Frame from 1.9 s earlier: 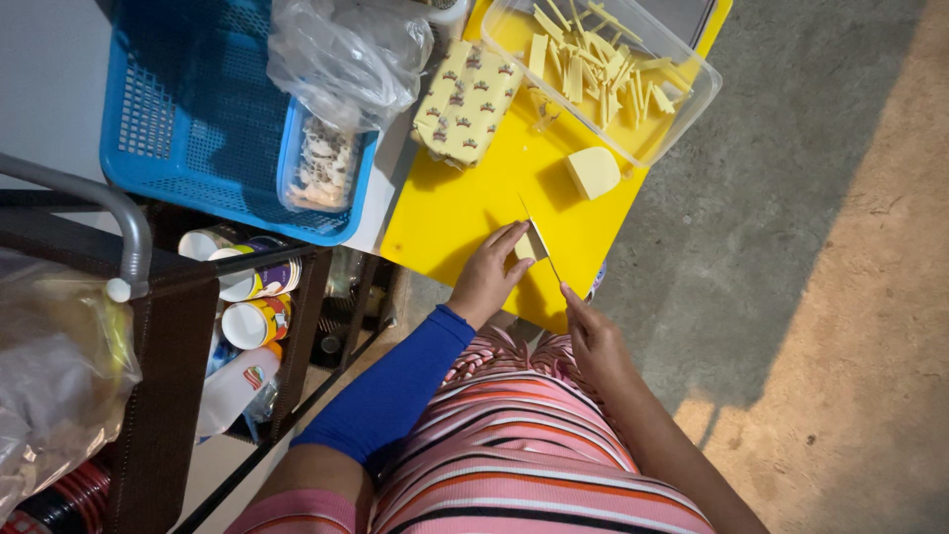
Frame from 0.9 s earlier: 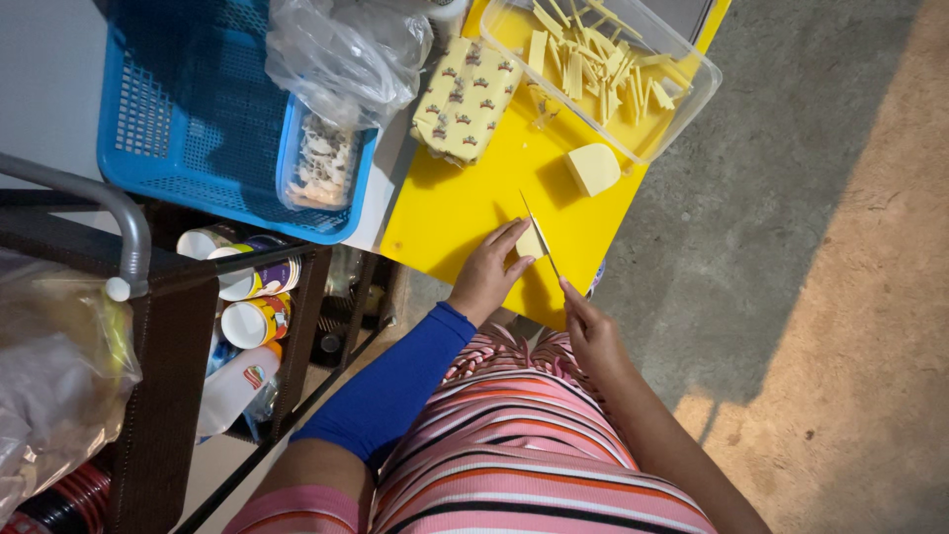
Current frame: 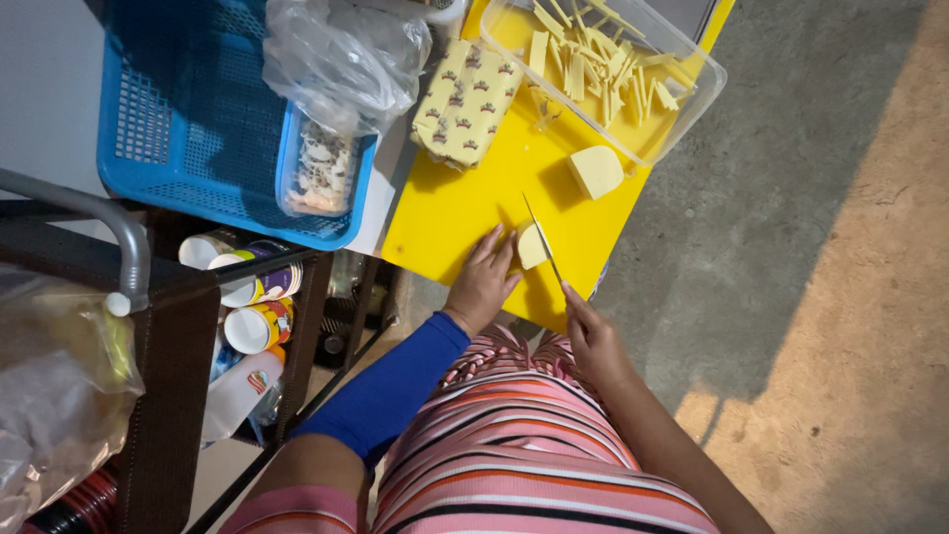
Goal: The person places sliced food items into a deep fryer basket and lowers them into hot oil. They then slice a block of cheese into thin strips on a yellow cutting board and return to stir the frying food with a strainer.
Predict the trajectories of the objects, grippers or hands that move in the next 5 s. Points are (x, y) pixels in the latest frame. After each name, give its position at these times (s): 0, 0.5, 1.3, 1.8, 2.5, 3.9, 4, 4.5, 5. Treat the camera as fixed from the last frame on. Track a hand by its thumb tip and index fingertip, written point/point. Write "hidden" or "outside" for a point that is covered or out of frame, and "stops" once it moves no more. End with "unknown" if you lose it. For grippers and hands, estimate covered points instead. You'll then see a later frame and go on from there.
black-handled kitchen knife: (555, 267) (554, 267) (553, 271) (553, 267) (552, 265) (563, 261) (566, 260) (582, 256) (585, 260)
small rounded cheese block: (531, 246) (532, 246) (533, 248) (532, 244) (532, 245) (543, 244) (543, 244) (520, 224) (505, 209)
left hand: (519, 276)/(512, 233) (524, 268)/(508, 223) (523, 266)/(530, 234) (522, 265)/(527, 232) (523, 267)/(527, 233) (552, 262)/(534, 216) (552, 260)/(533, 216) (530, 238)/(516, 197) (553, 226)/(550, 223)
right hand: (569, 316)/(566, 287) (568, 316)/(564, 286) (566, 320)/(561, 291) (557, 319)/(560, 282) (558, 314)/(558, 279) (580, 300)/(571, 272) (581, 300)/(572, 271) (592, 300)/(591, 274) (594, 309)/(597, 281)

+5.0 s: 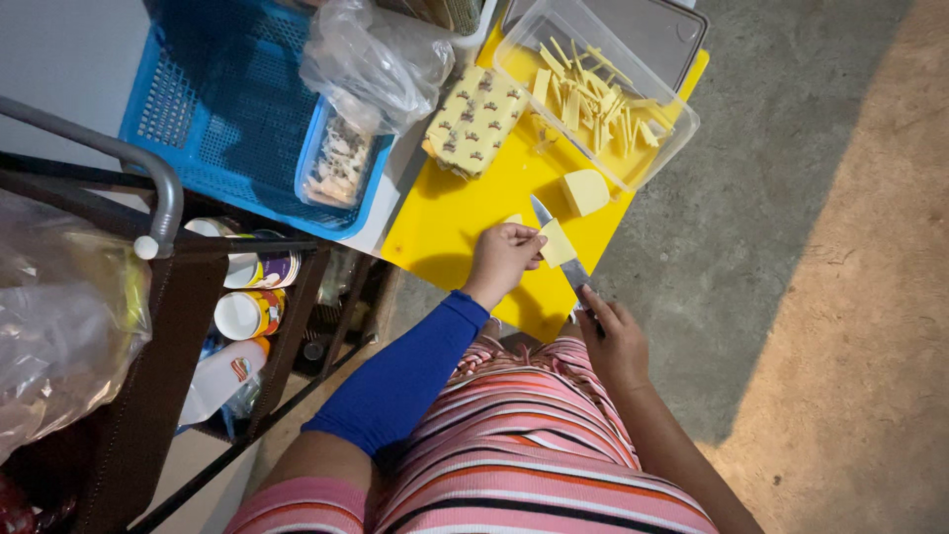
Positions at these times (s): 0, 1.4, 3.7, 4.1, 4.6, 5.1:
black-handled kitchen knife: (572, 268) (571, 297) (530, 243) (514, 240) (596, 166) (585, 290)
thin cheese slice: (556, 243) (542, 271) hidden hidden (554, 268) (554, 268)
left hand: (544, 238)/(541, 236) (544, 270)/(534, 235) (543, 246)/(550, 241) (525, 242)/(537, 233) (555, 227)/(542, 187) (549, 297)/(540, 250)
right hand: (578, 315)/(583, 288) (583, 347)/(584, 317) (731, 268)/(702, 243) (564, 295)/(560, 238) (579, 204)/(577, 171) (590, 334)/(598, 316)

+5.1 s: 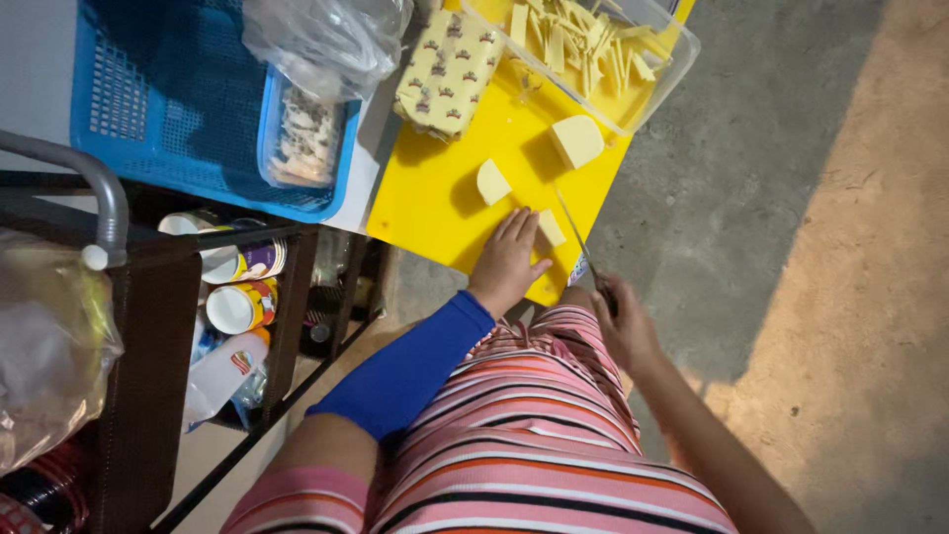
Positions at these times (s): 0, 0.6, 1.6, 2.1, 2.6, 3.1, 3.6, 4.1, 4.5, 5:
right hand: (593, 297)/(600, 277) (579, 304)/(575, 273) (581, 304)/(577, 273) (589, 298)/(584, 268) (584, 308)/(578, 275) stops

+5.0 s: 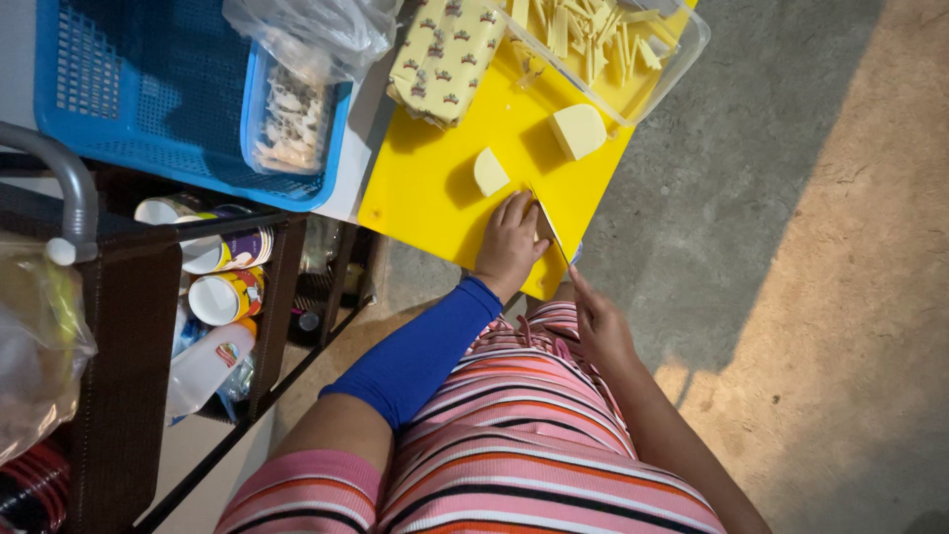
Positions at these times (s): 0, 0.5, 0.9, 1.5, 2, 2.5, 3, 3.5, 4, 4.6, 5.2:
black-handled kitchen knife: (564, 254) (562, 253) (560, 254) (575, 242) (617, 149) (652, 107) (689, 72) (599, 194) (564, 254) (560, 249) (562, 244)
bunch of thin cheese strips: hidden hidden hidden (559, 207) (589, 104) (605, 71) (600, 50) hidden hidden hidden hidden
left hand: (545, 245)/(533, 206) (542, 247)/(530, 206) (542, 246)/(532, 208) (545, 247)/(533, 205) (583, 111)/(563, 86) (613, 51)/(606, 55) (599, 28)/(588, 26) (566, 182)/(555, 173) (549, 246)/(526, 203) stops
right hand: (579, 305)/(575, 270) (580, 308)/(577, 273) (576, 307)/(574, 273) (592, 297)/(588, 262) (633, 213)/(664, 164) (673, 166)/(705, 119) (694, 139)/(729, 98) (628, 252)/(631, 231) (586, 293)/(583, 267) (579, 295)/(572, 264) (584, 291)/(577, 260)

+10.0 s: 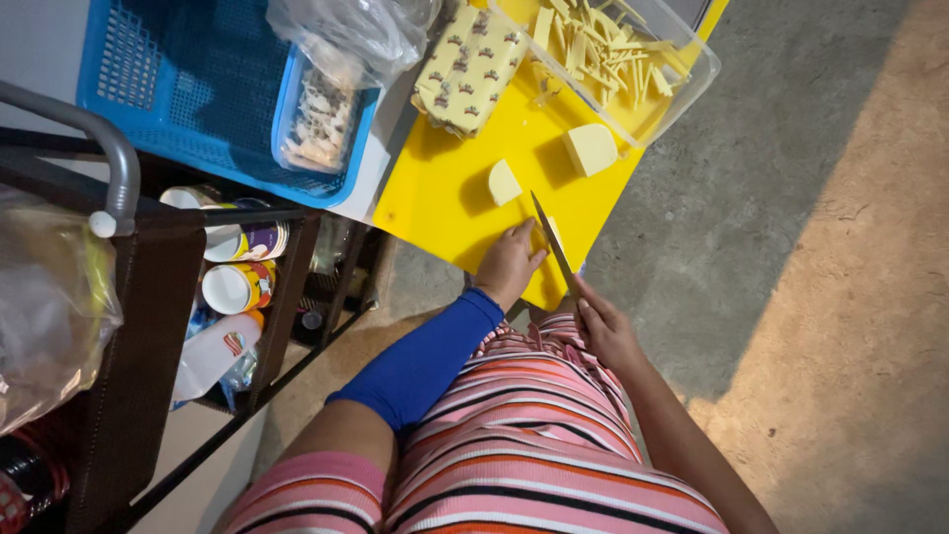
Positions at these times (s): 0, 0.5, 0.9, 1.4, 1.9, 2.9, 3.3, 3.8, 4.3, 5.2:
black-handled kitchen knife: (562, 263) (558, 262) (558, 262) (555, 265) (555, 265) (562, 286) (573, 287) (601, 263) (660, 245) (711, 140)
bunch of thin cheese strips: (555, 234) (555, 234) (555, 234) (555, 234) (555, 234) (555, 234) (541, 243) (542, 235) (545, 229) (596, 77)
left hand: (545, 252)/(530, 217) (541, 252)/(538, 234) (538, 248)/(535, 231) (537, 248)/(533, 227) (537, 248)/(532, 226) (542, 238)/(545, 227) (538, 235)/(549, 233) (542, 225)/(549, 222) (545, 231)/(533, 214) (605, 91)/(596, 65)
right hand: (581, 306)/(575, 280) (575, 308)/(568, 281) (575, 310)/(569, 283) (570, 314)/(566, 287) (568, 314)/(564, 286) (584, 309)/(571, 281) (598, 303)/(580, 278) (633, 276)/(609, 253) (696, 269)/(701, 244) (747, 182)/(760, 159)

